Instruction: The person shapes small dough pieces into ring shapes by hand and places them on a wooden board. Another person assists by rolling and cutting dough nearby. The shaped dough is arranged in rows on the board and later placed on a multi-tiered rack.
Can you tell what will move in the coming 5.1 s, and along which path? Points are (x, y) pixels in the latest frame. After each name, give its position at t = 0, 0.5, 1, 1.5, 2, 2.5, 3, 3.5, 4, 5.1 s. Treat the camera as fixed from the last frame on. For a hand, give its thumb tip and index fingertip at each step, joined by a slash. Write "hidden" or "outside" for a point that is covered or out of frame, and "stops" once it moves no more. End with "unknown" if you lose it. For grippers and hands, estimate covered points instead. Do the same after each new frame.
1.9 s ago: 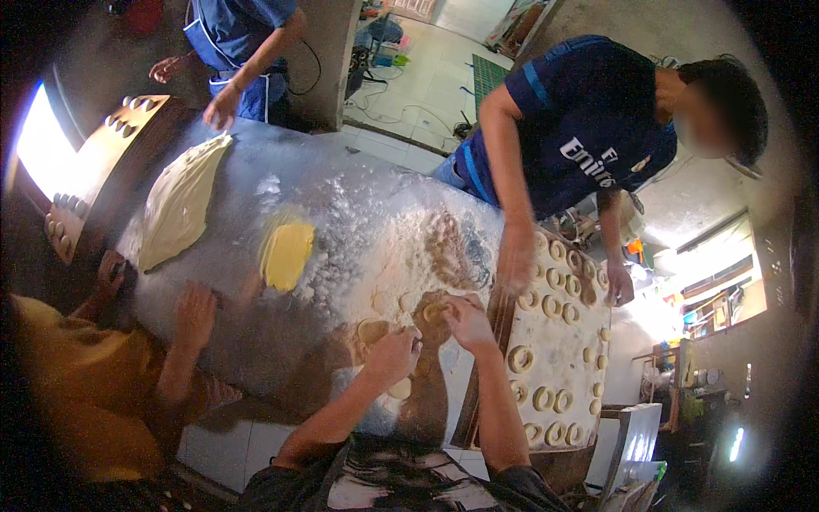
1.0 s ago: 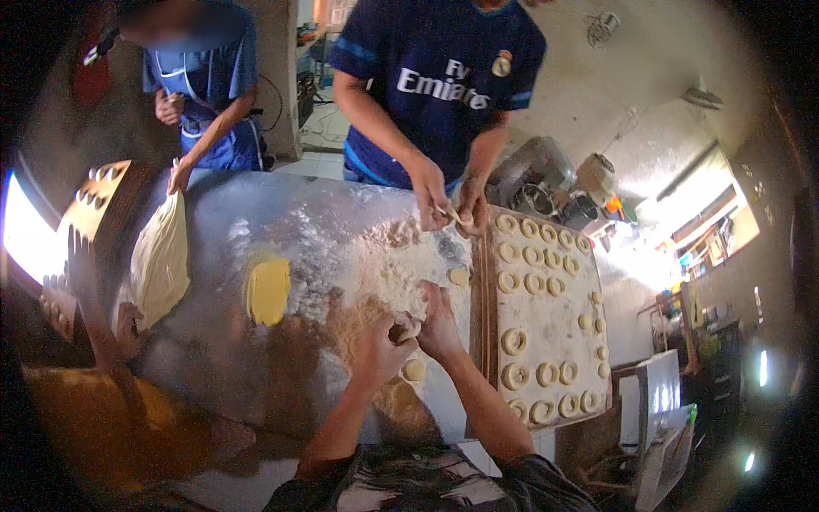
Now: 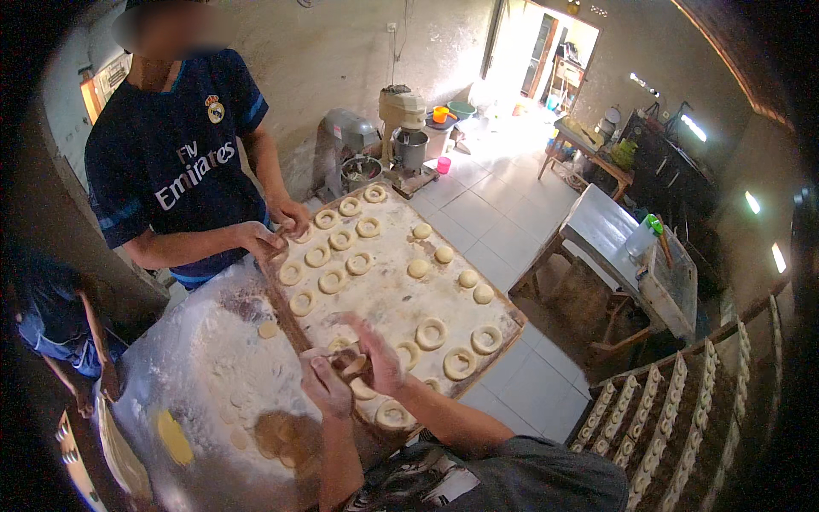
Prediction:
dough piece shaped into a ring: (349, 365) (455, 317) (461, 311) stops
dough piece shaped into a ring: hidden hidden hidden hidden hidden (265, 368) (264, 381) (254, 388) (301, 395) (518, 306)
left hand: (312, 360)/(327, 356) (430, 301)/(428, 288) (444, 283)/(423, 269) (451, 290)/(439, 272) (432, 270)/(423, 263) (290, 395)/(285, 391) (267, 385)/(261, 380) (253, 397)/(242, 388) (275, 385)/(281, 382) (512, 283)/(505, 277)
right hand: (337, 342)/(321, 317) (448, 291)/(435, 278) (464, 275)/(486, 257) (477, 298)/(487, 275) (462, 279)/(460, 260) (274, 362)/(272, 351) (270, 377)/(262, 365) (253, 384)/(243, 356) (287, 369)/(279, 347) (519, 281)/(506, 275)

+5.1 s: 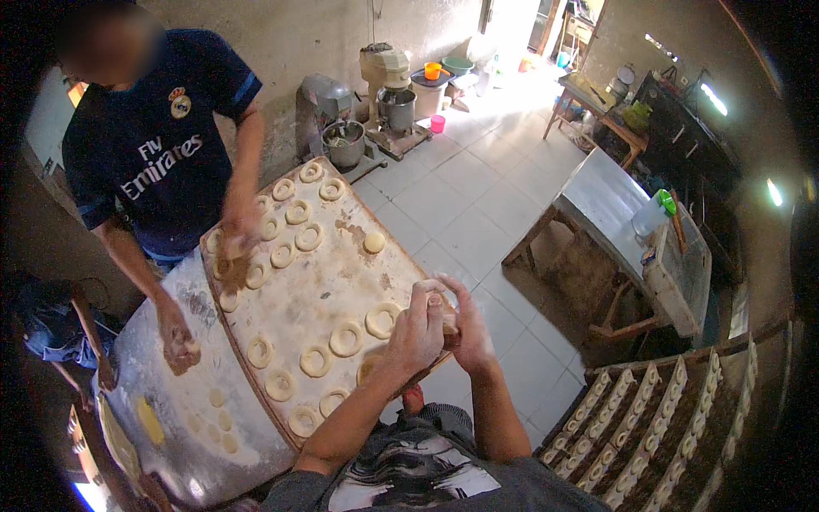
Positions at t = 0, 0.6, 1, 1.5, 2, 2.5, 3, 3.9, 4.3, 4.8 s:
dough piece shaped into a ring: (448, 326) (442, 310) (436, 325) stops
dough piece shaped into a ring: (216, 398) (216, 398) (216, 398) (220, 397) (182, 408) (183, 416) (264, 360) (403, 299) (412, 282) (421, 276)
left hand: (438, 296)/(435, 286) (435, 316)/(428, 278) (293, 367)/(276, 348) (227, 416)/(223, 408) (192, 413)/(187, 406) (180, 410)/(171, 397) (260, 351)/(257, 339) (394, 282)/(400, 271) (402, 248)/(389, 238) (413, 283)/(398, 246)
right hand: (452, 293)/(445, 278) (445, 315)/(469, 280) (304, 347)/(303, 325) (226, 391)/(229, 379) (195, 393)/(185, 377) (193, 404)/(186, 386) (270, 341)/(267, 315) (427, 269)/(421, 243) (417, 254)/(435, 229) (421, 281)/(431, 258)

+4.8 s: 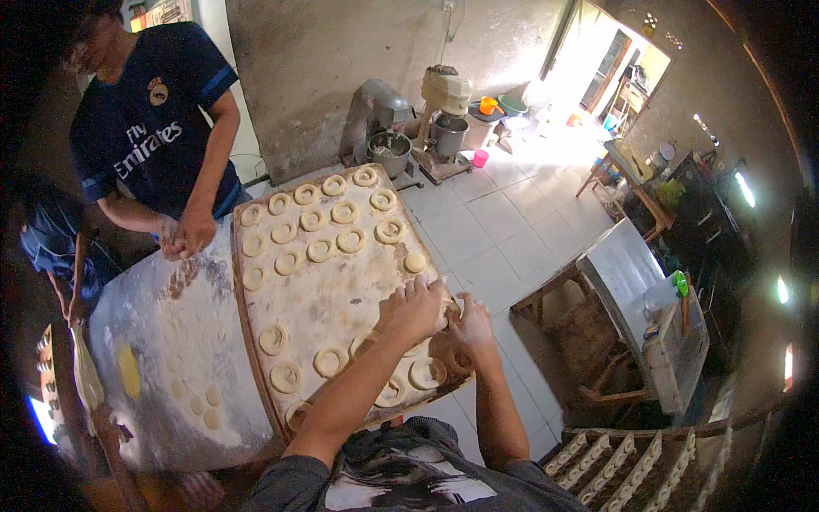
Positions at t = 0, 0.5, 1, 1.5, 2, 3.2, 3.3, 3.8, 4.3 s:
dough piece shaped into a ring: (212, 396) (212, 396) (215, 401) (184, 396) (175, 396) (318, 329) stops
left hand: (443, 316)/(437, 277) (322, 353)/(306, 326) (226, 421)/(228, 423) (190, 406)/(183, 395) (151, 394)/(149, 379) (292, 310)/(294, 304) (296, 309)/(298, 304) (295, 297)/(271, 277) (253, 380)/(234, 365)
right hand: (449, 316)/(462, 295) (350, 333)/(351, 304) (228, 399)/(225, 391) (190, 382)/(184, 361) (175, 369)/(174, 359) (310, 303)/(305, 283) (310, 302)/(304, 282) (326, 300)/(342, 261) (255, 379)/(258, 365)

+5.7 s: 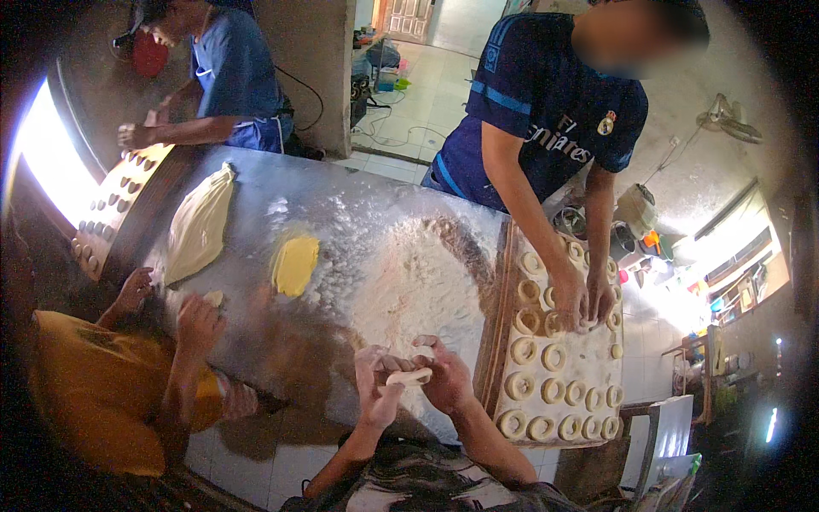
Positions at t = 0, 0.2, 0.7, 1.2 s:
dough piece shaped into a ring: (408, 376) (443, 374) (565, 365) (606, 361)
left hand: (399, 371)/(389, 350) (422, 362)/(417, 349) (537, 357)/(535, 350) (589, 355)/(583, 347)
right hand: (425, 359)/(413, 343) (448, 353)/(435, 342) (574, 357)/(547, 342) (603, 356)/(590, 339)

